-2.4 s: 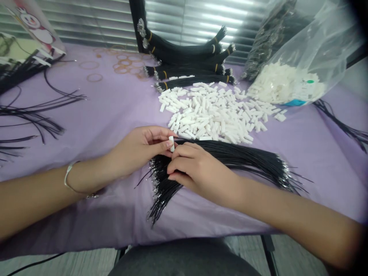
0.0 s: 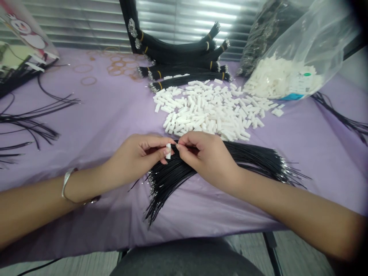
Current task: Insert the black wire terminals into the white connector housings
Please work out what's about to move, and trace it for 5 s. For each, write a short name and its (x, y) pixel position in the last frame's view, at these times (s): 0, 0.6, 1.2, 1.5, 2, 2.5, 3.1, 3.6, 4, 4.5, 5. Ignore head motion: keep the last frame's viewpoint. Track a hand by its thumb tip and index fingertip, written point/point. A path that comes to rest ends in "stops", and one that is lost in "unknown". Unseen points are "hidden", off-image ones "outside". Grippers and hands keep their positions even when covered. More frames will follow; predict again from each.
white connector housing: (168, 151) (165, 142) (158, 138) (152, 134) (157, 134) (158, 133) (158, 132) (161, 137) (165, 142) (167, 144) (164, 138)
black wire with metal terminal: hidden hidden hidden hidden hidden hidden hidden (177, 155) (178, 138) (175, 140) (176, 132)
left hand: (172, 152)/(182, 150) (170, 141)/(175, 133) (161, 136)/(171, 131) (156, 132)/(166, 125) (160, 130)/(171, 118) (159, 129)/(165, 125) (163, 130)/(167, 125) (165, 134)/(170, 130) (167, 142)/(173, 135) (169, 144)/(175, 137) (167, 135)/(172, 130)
right hand: (180, 147)/(181, 154) (179, 161)/(173, 154) (229, 148)/(223, 150) (246, 160)/(238, 158) (252, 168)/(242, 161) (251, 170)/(241, 163) (181, 179)/(175, 178) (183, 158)/(183, 161) (187, 141)/(187, 146) (182, 143)/(182, 146) (167, 176)/(166, 180)

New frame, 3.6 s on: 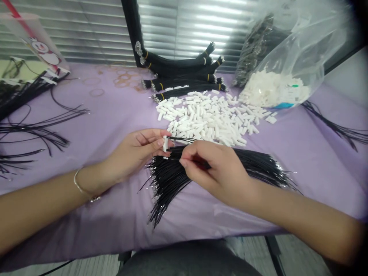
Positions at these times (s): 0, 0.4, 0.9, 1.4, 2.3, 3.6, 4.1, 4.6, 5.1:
white connector housing: (165, 143) (169, 148) (170, 150) (168, 144) (168, 146) (168, 144) (168, 146) stops
black wire with metal terminal: (181, 159) (181, 144) (178, 146) (178, 139) hidden hidden hidden hidden hidden
left hand: (169, 141)/(173, 137) (171, 148)/(176, 142) (172, 150)/(177, 144) (171, 142)/(175, 137) (170, 144)/(176, 139) (171, 142)/(175, 137) (171, 144)/(176, 140) (172, 146)/(176, 140) (172, 147)/(176, 141)
right hand: (186, 162)/(185, 165) (188, 147)/(188, 151) (184, 149)/(184, 151) (171, 180)/(170, 183) (186, 146)/(188, 153) (176, 173)/(173, 172) (184, 158)/(180, 162) (187, 152)/(186, 156) (186, 150)/(182, 155)

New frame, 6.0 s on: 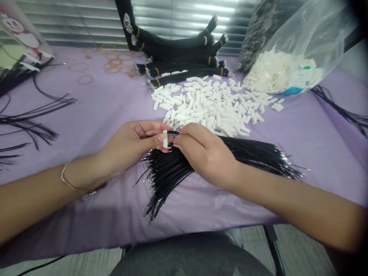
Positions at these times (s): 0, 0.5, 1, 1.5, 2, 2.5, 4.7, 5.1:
black wire with metal terminal: hidden hidden hidden hidden (173, 151) (173, 143) hidden hidden
right hand: (178, 144)/(174, 149) (181, 144)/(177, 146) (175, 145)/(172, 147) (164, 177)/(166, 176) (178, 154)/(177, 157) (179, 146)/(180, 148) (162, 178)/(171, 133) (164, 179)/(165, 143)

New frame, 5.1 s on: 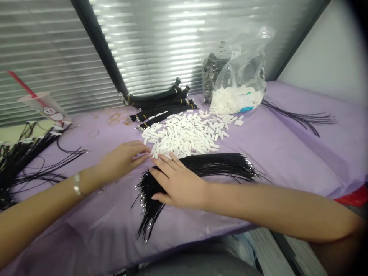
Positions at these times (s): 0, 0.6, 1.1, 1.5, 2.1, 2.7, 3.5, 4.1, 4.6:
white connector housing: hidden hidden (160, 148) (139, 167) (143, 171) (144, 172) (146, 173) stops
black wire with metal terminal: hidden hidden hidden hidden (150, 182) (155, 174) (156, 175) stops
right hand: (151, 199)/(151, 171) (155, 183)/(155, 183) (152, 196)/(153, 196) (151, 189)/(152, 190) (154, 184)/(152, 186) (161, 175)/(162, 179) (161, 177)/(164, 181) stops

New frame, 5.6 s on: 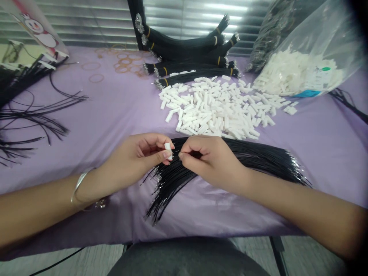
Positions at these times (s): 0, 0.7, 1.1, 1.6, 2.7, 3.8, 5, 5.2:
white connector housing: (168, 151) (168, 149) (161, 135) (165, 139) (168, 150) (169, 150) (169, 155) (169, 156)
left hand: (176, 155)/(175, 156) (176, 151)/(175, 151) (167, 137)/(166, 135) (170, 141)/(169, 140) (171, 152)/(176, 147) (173, 151)/(176, 147) (176, 157)/(176, 154) (177, 157)/(177, 155)
right hand: (182, 157)/(188, 165) (180, 155)/(179, 159) (170, 170)/(171, 170) (173, 169)/(173, 171) (185, 152)/(189, 156) (186, 153)/(189, 157) (184, 156)/(186, 161) (183, 155)/(185, 161)

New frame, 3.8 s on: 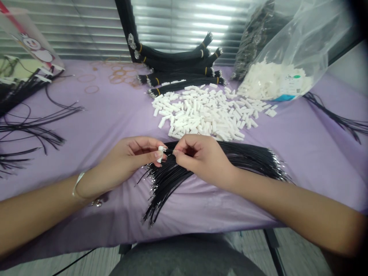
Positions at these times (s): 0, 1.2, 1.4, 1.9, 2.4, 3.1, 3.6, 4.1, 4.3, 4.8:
left hand: (165, 155)/(168, 151) (168, 160)/(168, 157) (169, 160)/(169, 158) (168, 159)/(169, 158) (169, 159)/(169, 158) (167, 153)/(168, 144) (167, 152)/(168, 142) (167, 156)/(164, 150) (167, 156)/(164, 150) (166, 154)/(170, 146)
right hand: (176, 156)/(180, 159) (176, 158)/(178, 163) (175, 158)/(177, 163) (174, 158)/(177, 164) (172, 156)/(174, 164) (176, 150)/(175, 150) (176, 151)/(175, 152) (177, 149)/(175, 151) (180, 148)/(178, 150) (175, 150)/(173, 154)

